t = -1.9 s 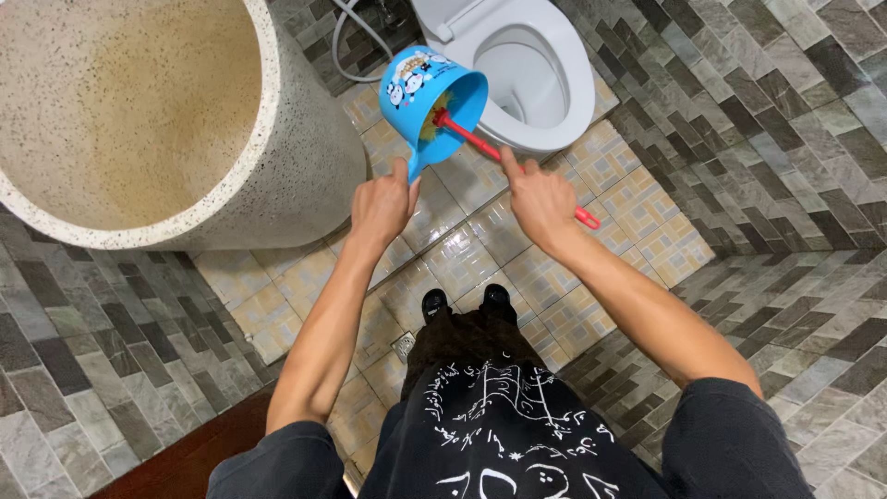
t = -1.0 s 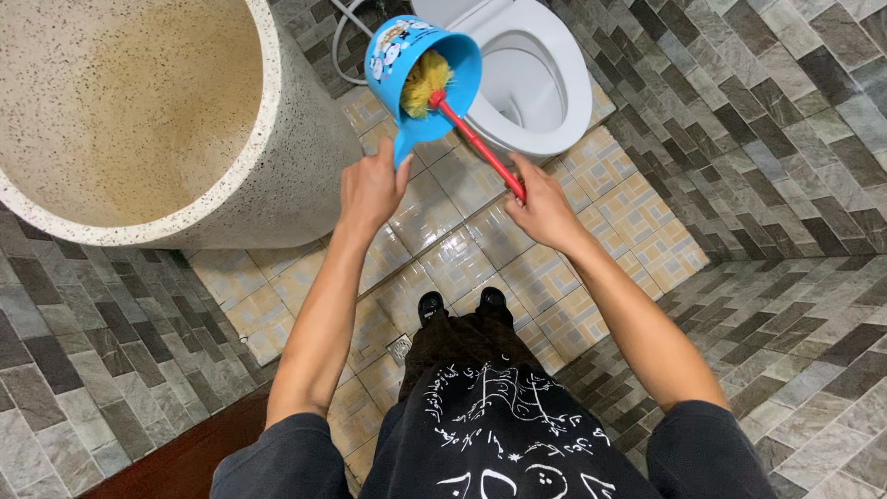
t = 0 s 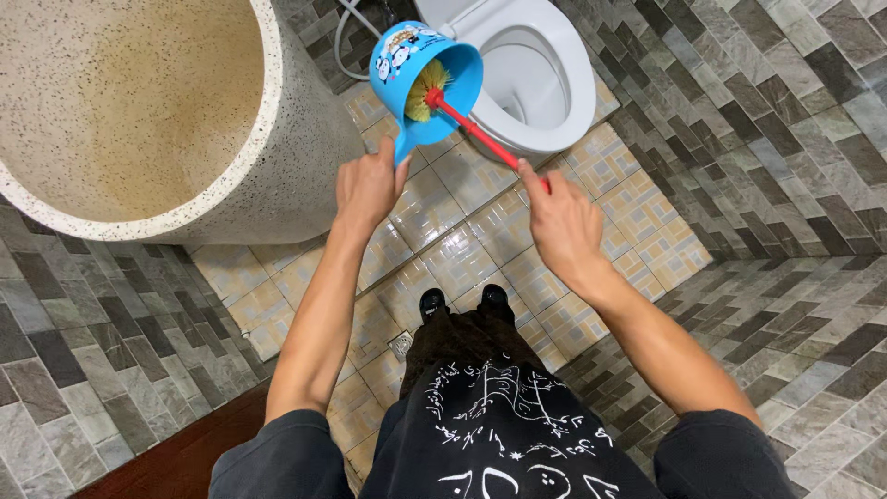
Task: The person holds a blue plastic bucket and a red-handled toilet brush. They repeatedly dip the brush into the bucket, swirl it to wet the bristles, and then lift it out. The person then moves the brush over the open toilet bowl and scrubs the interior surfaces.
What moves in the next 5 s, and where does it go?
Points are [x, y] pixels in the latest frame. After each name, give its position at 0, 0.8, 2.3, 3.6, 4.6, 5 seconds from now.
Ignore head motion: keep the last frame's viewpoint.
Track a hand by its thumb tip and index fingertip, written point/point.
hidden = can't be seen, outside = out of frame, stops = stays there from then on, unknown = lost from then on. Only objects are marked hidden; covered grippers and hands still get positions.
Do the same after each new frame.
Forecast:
blue plastic dipper bucket: [425, 80] [417, 97] [422, 105] [420, 98] [411, 96] [413, 104]
red-handled toilet brush: [473, 129] [463, 162] [469, 148] [466, 144] [455, 148] [458, 154]
left hand: [408, 160]/[388, 152] [405, 173]/[386, 169] [409, 176]/[391, 172] [408, 173]/[390, 170] stops
right hand: [540, 198]/[524, 163] [515, 205]/[490, 204] [523, 194]/[515, 214] [516, 193]/[509, 213] [503, 203]/[516, 204] [509, 201]/[515, 208]

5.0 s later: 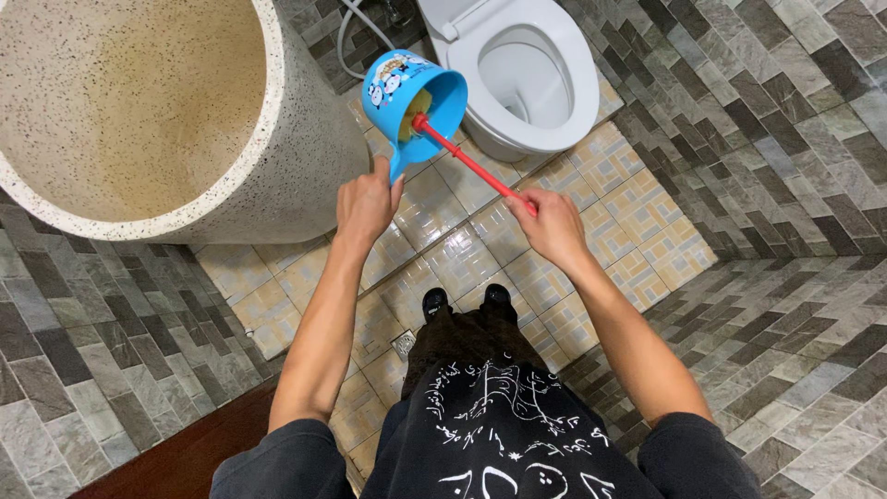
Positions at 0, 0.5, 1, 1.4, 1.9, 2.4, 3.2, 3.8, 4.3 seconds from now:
blue plastic dipper bucket: [413, 104] [408, 93] [412, 90] [410, 86] [410, 90] [409, 89] [410, 90] [411, 90] [407, 97]
right hand: [510, 201]/[517, 208] [509, 202]/[507, 231] [507, 201]/[507, 221] [508, 201]/[520, 204] [505, 201]/[513, 217] [509, 199]/[518, 212] [510, 200]/[521, 207] [504, 205]/[517, 214] [514, 200]/[530, 207]

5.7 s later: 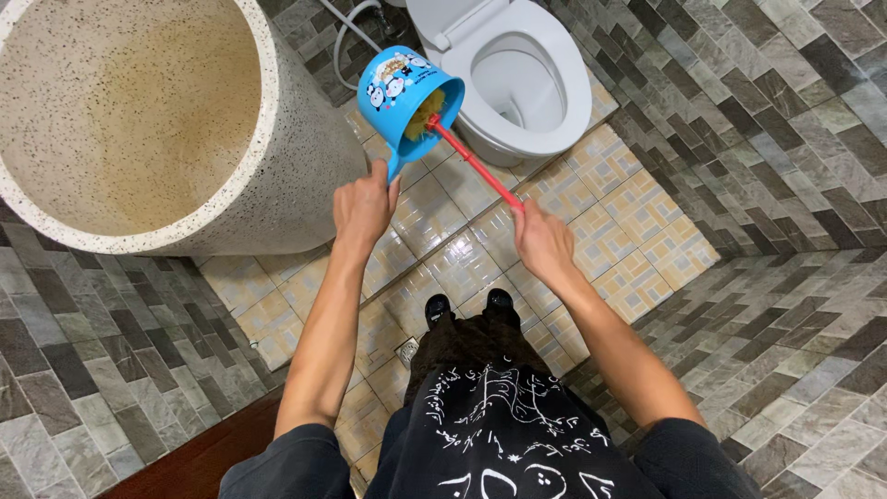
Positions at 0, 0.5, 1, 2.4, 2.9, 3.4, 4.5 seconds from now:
blue plastic dipper bucket: [409, 101] [405, 101] [409, 105] [410, 113] [409, 115] [410, 112] [408, 125]
red-handled toilet brush: [466, 154] [464, 162] [453, 182] [473, 166] [455, 177] [459, 165] [446, 174]
left hand: [399, 179]/[382, 176] [396, 179]/[379, 179] [400, 180]/[382, 180] [400, 185]/[382, 183] [401, 188]/[384, 188] [400, 189]/[382, 189] [400, 196]/[386, 195]
right hand: [514, 209]/[525, 218] [515, 218]/[521, 226] [496, 237]/[498, 261] [521, 216]/[536, 224] [499, 232]/[513, 245] [507, 221]/[515, 246] [491, 229]/[503, 257]

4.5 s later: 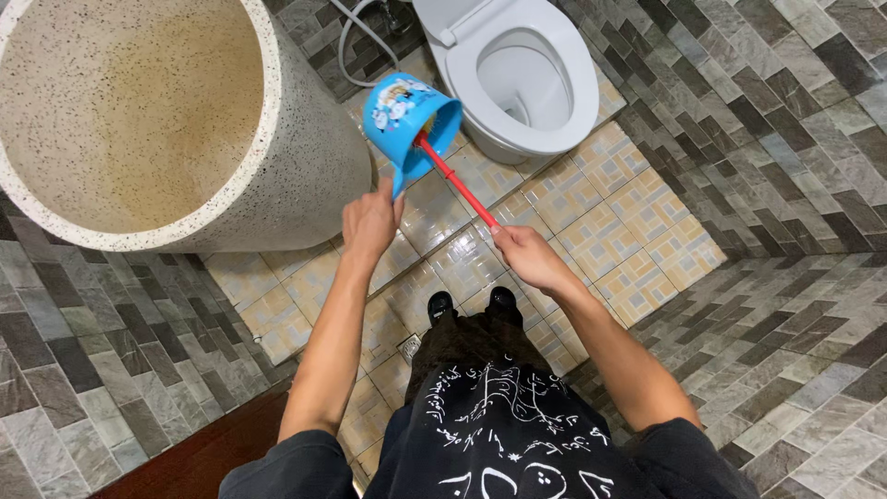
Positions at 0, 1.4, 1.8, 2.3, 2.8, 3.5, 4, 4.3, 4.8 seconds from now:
blue plastic dipper bucket: [410, 123] [411, 137] [408, 136] [405, 131] [399, 134] [399, 135] [403, 143] [416, 151] [411, 143]
red-handled toilet brush: [449, 173] [451, 173] [452, 174] [451, 168] [447, 170] [460, 179] stops
left hand: [402, 195]/[388, 194] [404, 202]/[390, 205] [400, 197]/[386, 200] [397, 197]/[383, 199] [391, 199]/[377, 204] [392, 199]/[380, 202] [395, 204]/[383, 210] [404, 214]/[390, 218] [403, 206]/[392, 211]
right hand: [494, 228]/[506, 256] [500, 226]/[507, 252] [499, 224]/[506, 249] [503, 218]/[506, 243] [501, 219]/[504, 243] [513, 230]/[515, 254] stops

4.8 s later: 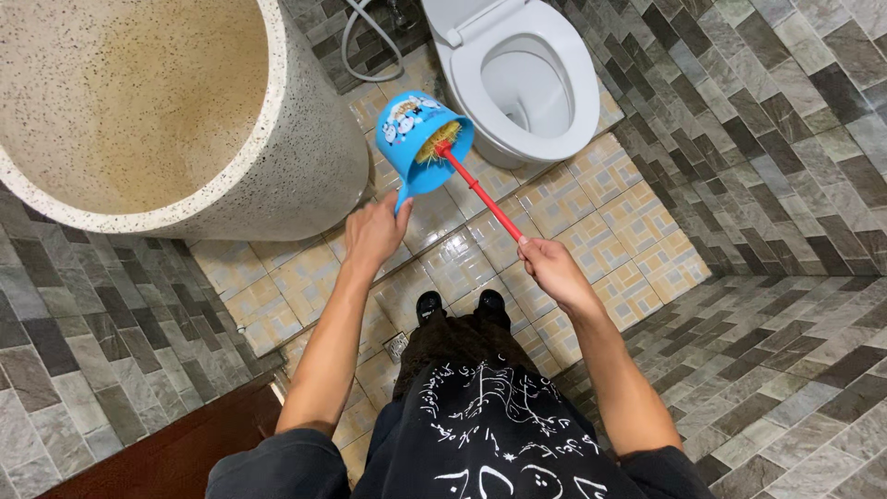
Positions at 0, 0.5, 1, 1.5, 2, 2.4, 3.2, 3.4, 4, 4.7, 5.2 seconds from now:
blue plastic dipper bucket: [423, 140] [425, 139] [424, 132] [423, 130] [431, 141] [421, 132] [414, 125] [398, 126] [402, 122] [440, 119] [443, 127]
left hand: [410, 202]/[398, 207] [413, 200]/[399, 207] [411, 194]/[394, 199] [409, 192]/[391, 200] [415, 203]/[397, 211] [410, 197]/[392, 203] [402, 190]/[387, 194] [391, 188]/[372, 197] [395, 190]/[375, 197] [422, 190]/[401, 195] [426, 195]/[407, 200]

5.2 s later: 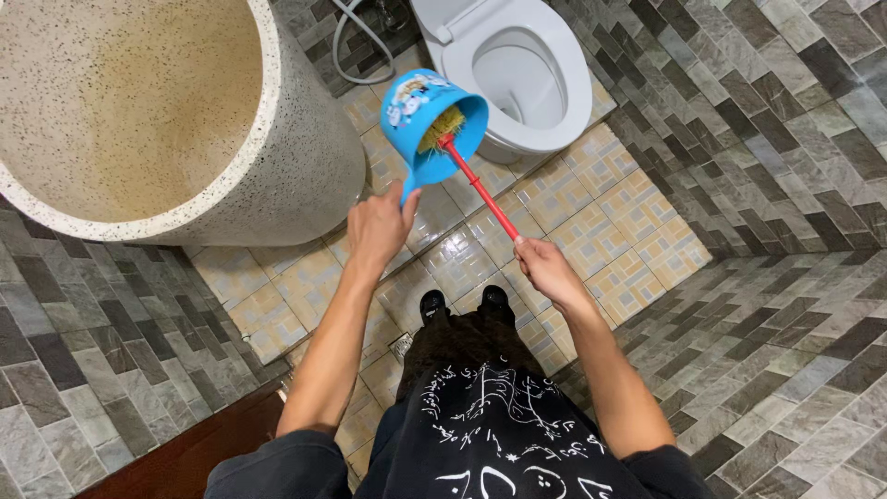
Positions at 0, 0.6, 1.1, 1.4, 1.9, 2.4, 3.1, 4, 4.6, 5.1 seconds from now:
blue plastic dipper bucket: [432, 123] [427, 111] [425, 110] [412, 106] [406, 106] [418, 115] [430, 130] [436, 115] [440, 120] [416, 113]
red-handled toilet brush: [473, 179] [468, 181] [460, 185] [464, 189] [463, 191] [459, 194] [456, 192] [455, 184] [460, 189] [467, 188]
left hand: [419, 193]/[400, 198] [418, 181]/[397, 191] [414, 178]/[396, 190] [407, 179]/[389, 191] [403, 178]/[386, 189] [411, 182]/[395, 190] [418, 196]/[399, 203] [420, 185]/[399, 192] [424, 187]/[401, 196] [404, 181]/[387, 192]
right hand: [519, 237]/[518, 261] [510, 243]/[508, 268] [499, 247]/[499, 272] [504, 251]/[507, 276] [501, 251]/[507, 278] [495, 255]/[502, 281] [493, 251]/[500, 274] [498, 247]/[508, 276] [495, 254]/[500, 279] [509, 248]/[510, 270]

